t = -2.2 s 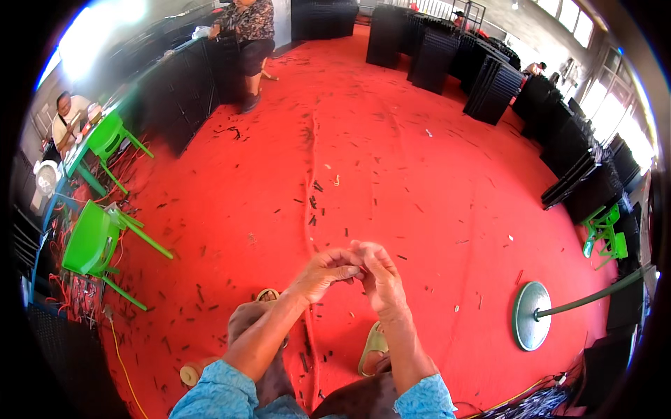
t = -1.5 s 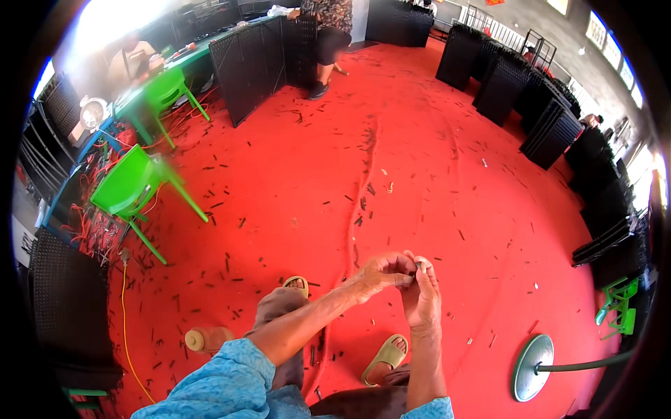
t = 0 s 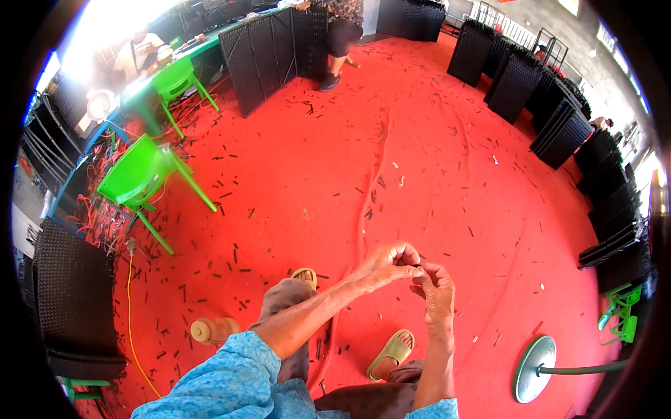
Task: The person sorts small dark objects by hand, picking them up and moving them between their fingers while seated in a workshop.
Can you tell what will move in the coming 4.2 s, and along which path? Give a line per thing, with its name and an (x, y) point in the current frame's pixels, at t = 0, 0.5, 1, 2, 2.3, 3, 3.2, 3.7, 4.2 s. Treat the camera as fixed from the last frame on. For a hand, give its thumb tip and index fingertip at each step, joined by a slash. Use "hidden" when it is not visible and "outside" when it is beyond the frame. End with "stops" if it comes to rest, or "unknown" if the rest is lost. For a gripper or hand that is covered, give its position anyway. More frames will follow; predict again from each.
left hand: (418, 269)/(416, 262) (414, 267)/(414, 259) (414, 258)/(417, 253) (414, 253)/(417, 258) (414, 250)/(420, 259) (425, 264)/(433, 261) (424, 263)/(436, 260) (418, 254)/(430, 257) (409, 247)/(416, 250)
right hand: (421, 268)/(421, 264) (423, 265)/(418, 263) (428, 260)/(418, 255) (419, 261)/(410, 261) (421, 261)/(409, 261) (428, 265)/(412, 270) (431, 262)/(417, 270) (433, 258)/(416, 264) (428, 258)/(408, 261)

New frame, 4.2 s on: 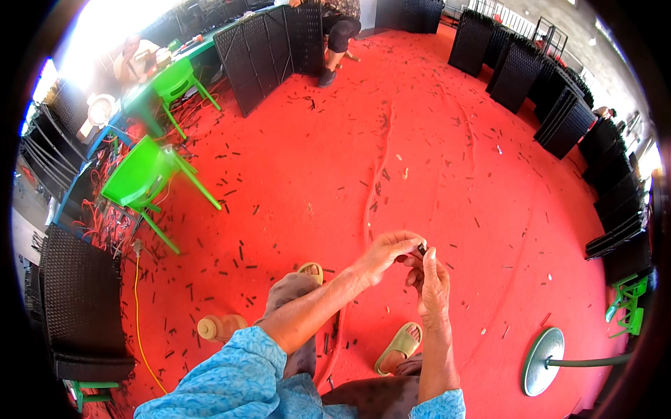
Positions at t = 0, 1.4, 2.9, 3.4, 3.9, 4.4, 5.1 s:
right hand: (432, 248)/(413, 252) (425, 256)/(416, 258) (420, 252)/(406, 252) (423, 248)/(411, 251) (424, 246)/(415, 249) (421, 247)/(412, 249) (408, 255)/(405, 251)

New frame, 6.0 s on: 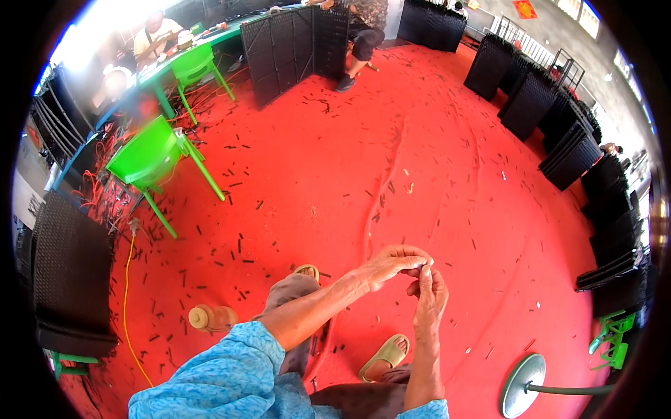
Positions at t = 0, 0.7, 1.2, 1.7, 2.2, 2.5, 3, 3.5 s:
left hand: (421, 258)/(429, 260) (424, 258)/(430, 261) (422, 255)/(430, 259) (427, 262)/(432, 262) (421, 253)/(427, 258) (421, 253)/(424, 259) (420, 254)/(421, 262) (417, 247)/(412, 258)

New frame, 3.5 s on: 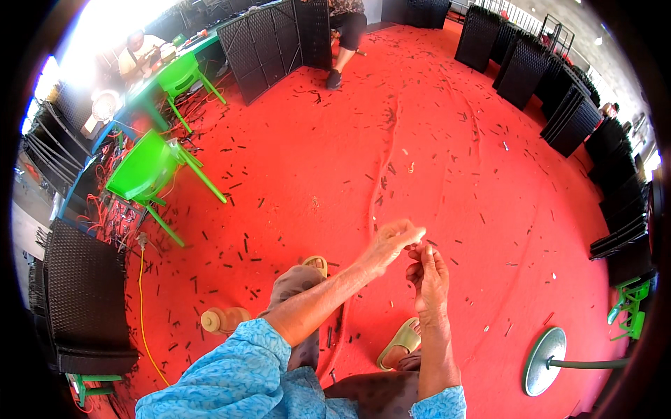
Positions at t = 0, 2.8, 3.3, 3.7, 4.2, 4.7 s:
right hand: (430, 245)/(417, 246) (413, 340)/(419, 331) unknown

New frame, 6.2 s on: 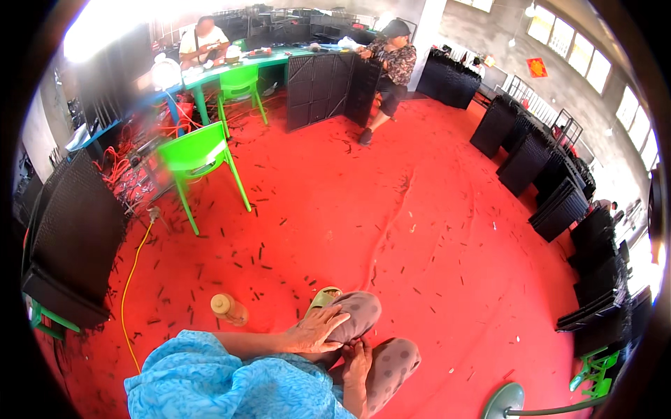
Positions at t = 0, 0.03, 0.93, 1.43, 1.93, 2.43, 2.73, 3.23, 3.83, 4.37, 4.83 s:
left hand: (338, 343)/(347, 312) (339, 341)/(346, 311) (366, 301)/(367, 288) (369, 303)/(370, 293) stops

